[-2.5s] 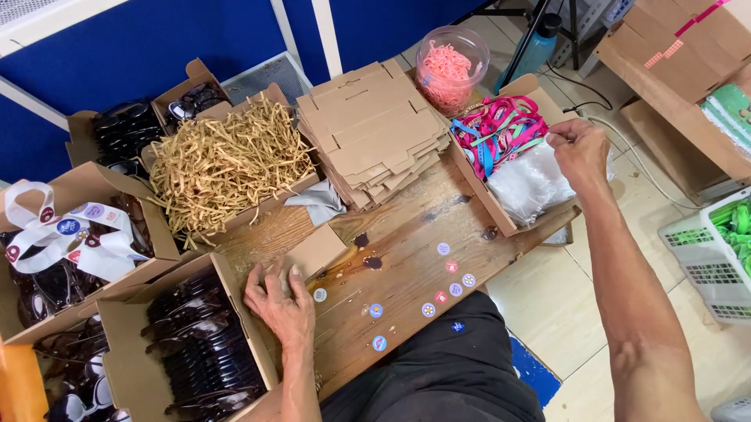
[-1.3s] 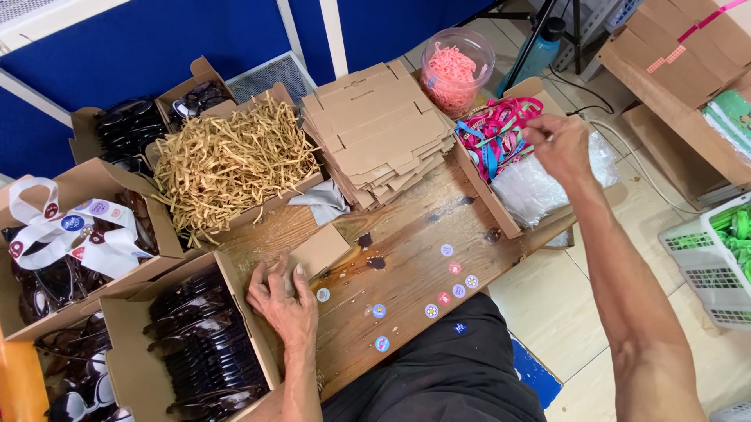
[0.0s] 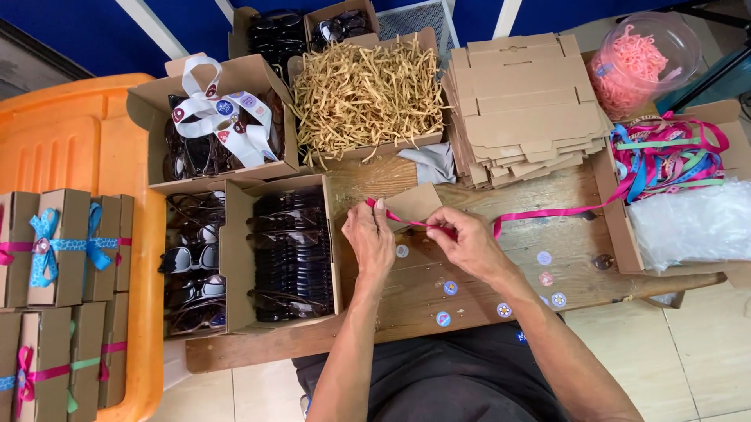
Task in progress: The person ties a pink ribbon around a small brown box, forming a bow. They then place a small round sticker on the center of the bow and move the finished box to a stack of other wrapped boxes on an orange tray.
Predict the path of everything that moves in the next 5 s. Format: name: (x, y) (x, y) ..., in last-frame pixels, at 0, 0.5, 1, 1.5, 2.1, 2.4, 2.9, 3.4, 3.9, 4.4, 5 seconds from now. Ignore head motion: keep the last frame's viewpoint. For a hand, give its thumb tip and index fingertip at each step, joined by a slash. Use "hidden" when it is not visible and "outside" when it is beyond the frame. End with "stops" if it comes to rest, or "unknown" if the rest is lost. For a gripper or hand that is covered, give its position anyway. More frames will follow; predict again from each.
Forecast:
pink ribbon: (499, 219) (484, 234) (452, 208) (440, 226) (441, 229) (442, 230) (441, 227) (437, 220) (442, 209) (438, 183) (437, 236)
left hand: (378, 205)/(384, 218) (376, 203)/(376, 214) (391, 214)/(392, 206) (387, 214)/(393, 205) (394, 211)/(400, 200) (392, 216)/(394, 190) (391, 206)/(387, 189) (386, 201)/(389, 197) (380, 202)/(373, 206) (373, 204)/(367, 204) (368, 200)/(363, 202)
right hand: (429, 232)/(427, 227) (439, 235)/(436, 240) (406, 201)/(404, 192) (397, 209)/(403, 206) (397, 213)/(400, 210) (399, 213)/(402, 210) (396, 208)/(401, 210) (403, 228)/(405, 208) (420, 209)/(419, 211) (440, 184)/(437, 184) (438, 231)/(436, 233)

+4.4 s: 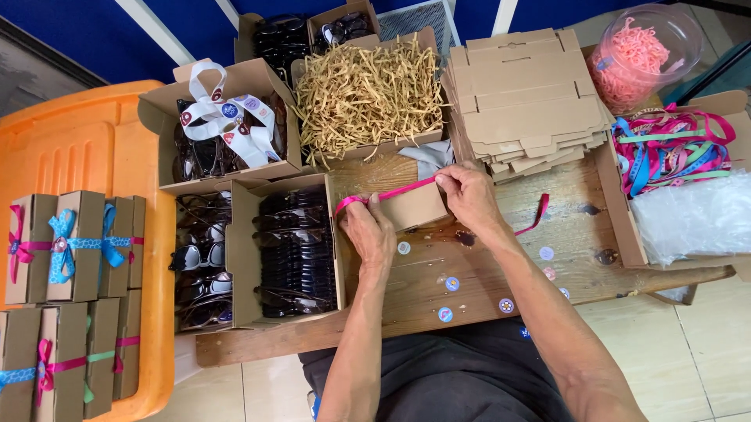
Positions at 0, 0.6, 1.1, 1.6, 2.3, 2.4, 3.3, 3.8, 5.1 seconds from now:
pink ribbon: (438, 178) (437, 231) (406, 240) (407, 243) (406, 246) (404, 240) (406, 238) (412, 230) (400, 209)
left hand: (375, 200)/(369, 201) (369, 196)/(364, 198) (374, 195)/(368, 199) (379, 192)/(372, 200) (388, 173)/(384, 170) (390, 174)/(386, 172) (394, 180)/(391, 173) (395, 183)/(383, 169) (394, 193)/(378, 168)
right hand: (440, 179)/(436, 179) (439, 225)/(437, 228) (410, 253)/(406, 256) (412, 231)/(401, 218) (402, 237)/(400, 215) (398, 252)/(404, 217) (465, 281)/(466, 284) (471, 226)/(479, 218) (385, 168)/(397, 140)

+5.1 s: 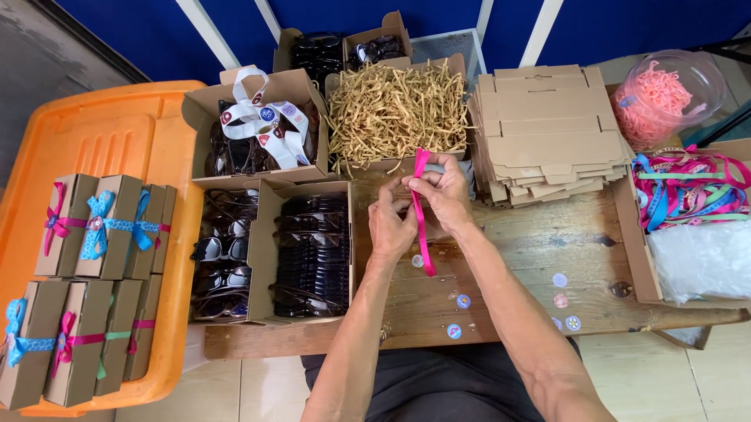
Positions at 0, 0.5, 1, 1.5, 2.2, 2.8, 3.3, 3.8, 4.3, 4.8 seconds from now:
pink ribbon: (420, 223) (411, 237) (409, 239) (410, 241) (410, 237) (435, 199) (383, 234) (412, 205) (414, 209) (419, 204)
left hand: (415, 207)/(402, 181) (403, 193)/(403, 198) (408, 196)/(408, 204) (419, 201)/(416, 205) (413, 199)/(409, 189) (412, 215)/(408, 200) (410, 227)/(405, 222) (411, 219)/(411, 223) (427, 257)/(416, 217) (434, 234)/(427, 234)
right hand: (410, 181)/(424, 157) (402, 205)/(399, 175) (407, 187)/(401, 186) (410, 184)/(409, 189) (407, 185)/(407, 194) (440, 153)/(433, 162) (376, 225)/(380, 232) (398, 153)/(398, 164) (392, 162)/(391, 171) (399, 161)/(398, 169)

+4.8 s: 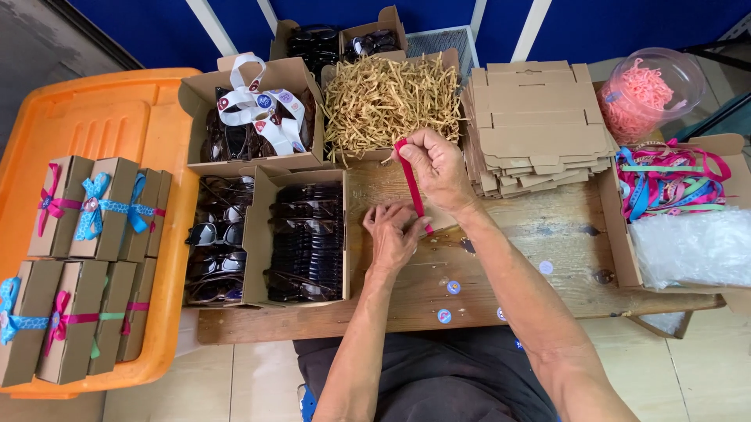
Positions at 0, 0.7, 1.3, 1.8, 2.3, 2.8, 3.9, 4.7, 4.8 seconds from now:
pink ribbon: (413, 188) (407, 198) (417, 192) (425, 193) (440, 198) (429, 197) (427, 192) (404, 199) (410, 198)
left hand: (427, 221)/(421, 221) (410, 217)/(407, 220) (403, 221)/(410, 208) (411, 213)/(408, 211) (410, 214)/(408, 211) (407, 214)/(410, 210) (415, 207)/(419, 194) (408, 211)/(405, 196) (413, 209)/(407, 194)
right hand: (395, 145)/(394, 153) (412, 209)/(414, 202) (416, 203)/(423, 212) (425, 197)/(429, 206) (438, 205)/(441, 214) (432, 203)/(429, 207) (431, 198)/(429, 205) (405, 201)/(407, 204) (411, 199)/(411, 204)

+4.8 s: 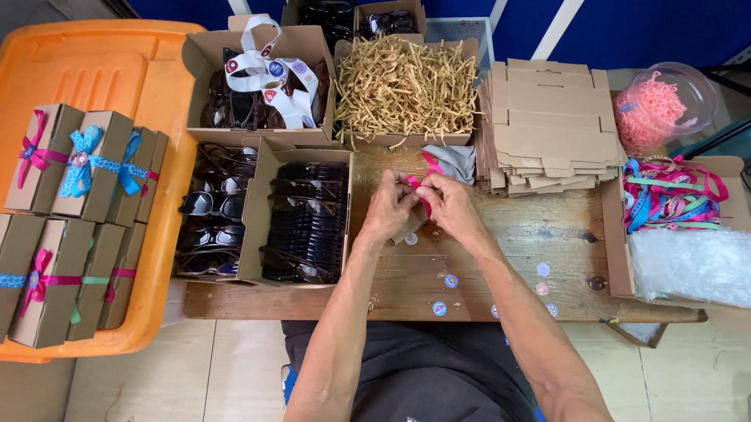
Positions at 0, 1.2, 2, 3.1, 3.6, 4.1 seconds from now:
pink ribbon: (418, 186) (420, 190) (428, 197) (418, 202) stops
left hand: (419, 198)/(414, 183) (412, 205)/(412, 186) (422, 208)/(425, 185) (380, 192)/(382, 193) (382, 187)/(386, 178) (390, 195)/(394, 198)
right hand: (419, 188)/(418, 192) (428, 201)/(426, 210) (421, 199)/(418, 204) (432, 212)/(418, 205) (430, 214)/(417, 207) (429, 219)/(414, 213)

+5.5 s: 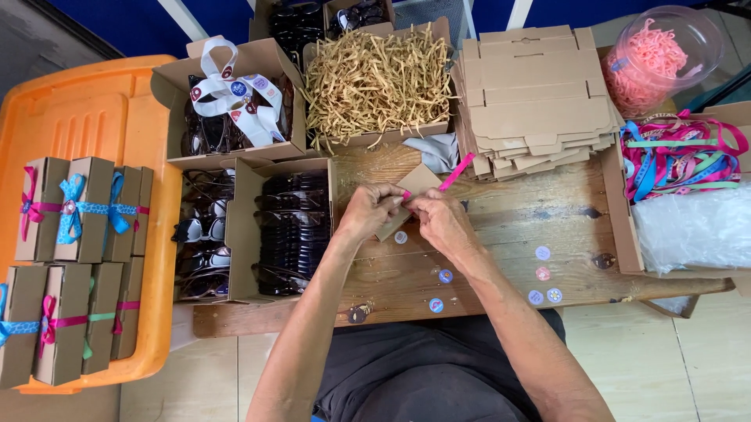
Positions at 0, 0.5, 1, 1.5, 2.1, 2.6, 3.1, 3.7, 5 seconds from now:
left hand: (400, 199)/(407, 194) (400, 202)/(391, 185) (402, 205)/(388, 188) (407, 206)/(391, 190) stops
right hand: (419, 210)/(409, 214) (420, 211)/(408, 213) (416, 181)/(414, 175) (427, 206)/(428, 202) (409, 195)/(415, 186) (409, 190)/(412, 182) (412, 193)/(419, 180) (412, 206)/(417, 199) (406, 197)/(407, 179)

